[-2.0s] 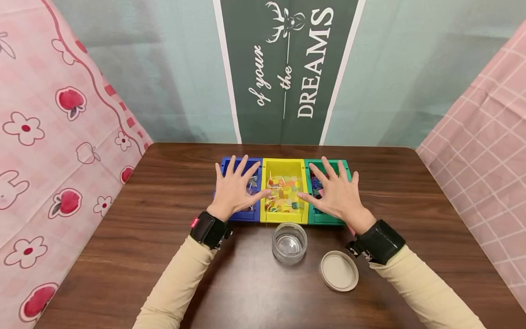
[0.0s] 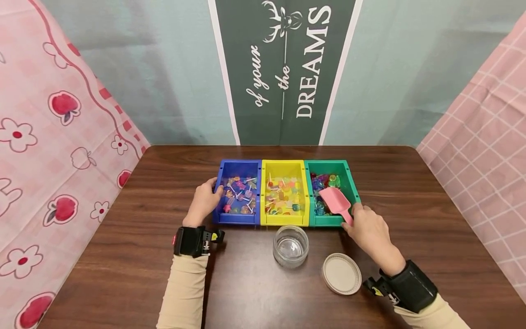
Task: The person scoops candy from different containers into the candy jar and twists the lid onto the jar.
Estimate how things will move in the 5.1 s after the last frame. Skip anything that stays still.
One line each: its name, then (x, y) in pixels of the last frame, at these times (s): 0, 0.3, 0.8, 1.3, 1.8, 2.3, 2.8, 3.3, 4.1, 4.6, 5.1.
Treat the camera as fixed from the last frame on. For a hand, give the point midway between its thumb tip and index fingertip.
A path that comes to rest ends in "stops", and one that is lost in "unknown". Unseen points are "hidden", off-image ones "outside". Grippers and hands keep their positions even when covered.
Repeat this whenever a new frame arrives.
right hand: (356, 223) (356, 224) (357, 220) (362, 216) (366, 216) (370, 214) (365, 213) (364, 213) (359, 209) (360, 209) (355, 209)

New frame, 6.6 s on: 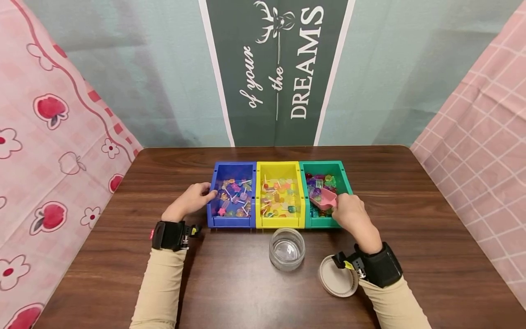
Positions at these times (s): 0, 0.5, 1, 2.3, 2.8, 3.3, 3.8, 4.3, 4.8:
pink plastic scoop: (326, 199) (332, 194) (335, 191) (327, 216) (323, 230) (320, 235) (319, 235) stops
right hand: (343, 213) (348, 204) (355, 201) (351, 226) (346, 238) (343, 240) (341, 240) (338, 236) (334, 234)

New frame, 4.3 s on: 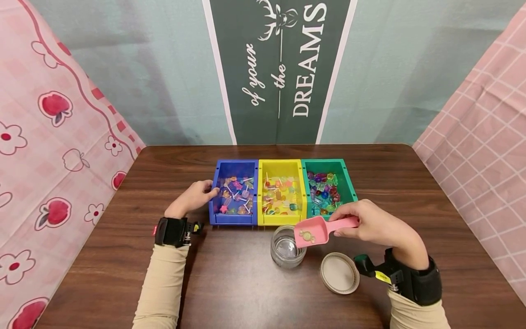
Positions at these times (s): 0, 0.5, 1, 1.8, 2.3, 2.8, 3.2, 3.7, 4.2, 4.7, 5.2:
pink plastic scoop: (318, 230) (317, 230) (318, 231) (323, 231) (340, 224) (346, 212) (343, 207) (342, 205) (340, 205) stops
right hand: (339, 234) (336, 232) (337, 232) (346, 233) (363, 227) (369, 217) (365, 210) (361, 207) (358, 205) stops

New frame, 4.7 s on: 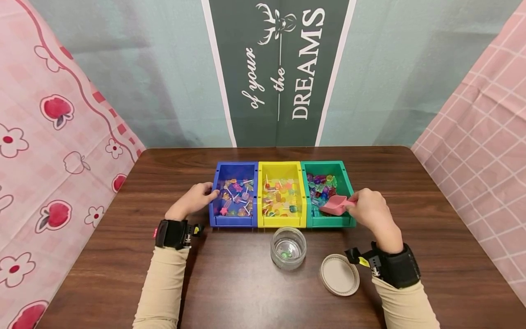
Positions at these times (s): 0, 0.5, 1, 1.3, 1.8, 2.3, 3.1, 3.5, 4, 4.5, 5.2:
pink plastic scoop: (338, 206) (336, 205) (334, 204) (328, 202) (326, 198) (325, 198) (328, 197) (330, 192) (332, 191) (334, 191) (335, 197)
right hand: (355, 207) (354, 207) (352, 207) (344, 209) (341, 211) (341, 213) (345, 205) (349, 201) (351, 200) (356, 201) (360, 208)

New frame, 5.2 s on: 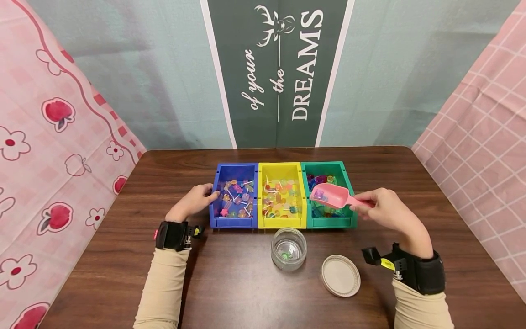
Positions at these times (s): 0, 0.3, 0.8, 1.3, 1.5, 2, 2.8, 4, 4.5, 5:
pink plastic scoop: (334, 197) (332, 204) (326, 220) (321, 233) (320, 234) (318, 233) (318, 232) (333, 222) (339, 209) (336, 206)
right hand: (360, 208) (358, 214) (348, 229) (344, 241) (343, 241) (338, 236) (337, 233) (356, 226) (360, 213) (354, 207)

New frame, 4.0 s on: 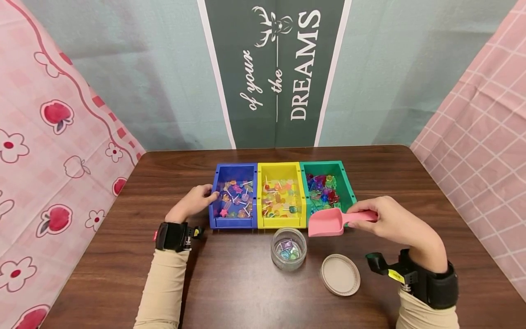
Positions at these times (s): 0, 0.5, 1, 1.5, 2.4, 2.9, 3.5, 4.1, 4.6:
pink plastic scoop: (332, 221) (338, 209) (335, 205) (333, 205) (332, 206) (330, 206) (326, 201) stops
right hand: (355, 226) (359, 212) (353, 206) (350, 207) (345, 212) (343, 217) (338, 212) (337, 213) (340, 209)

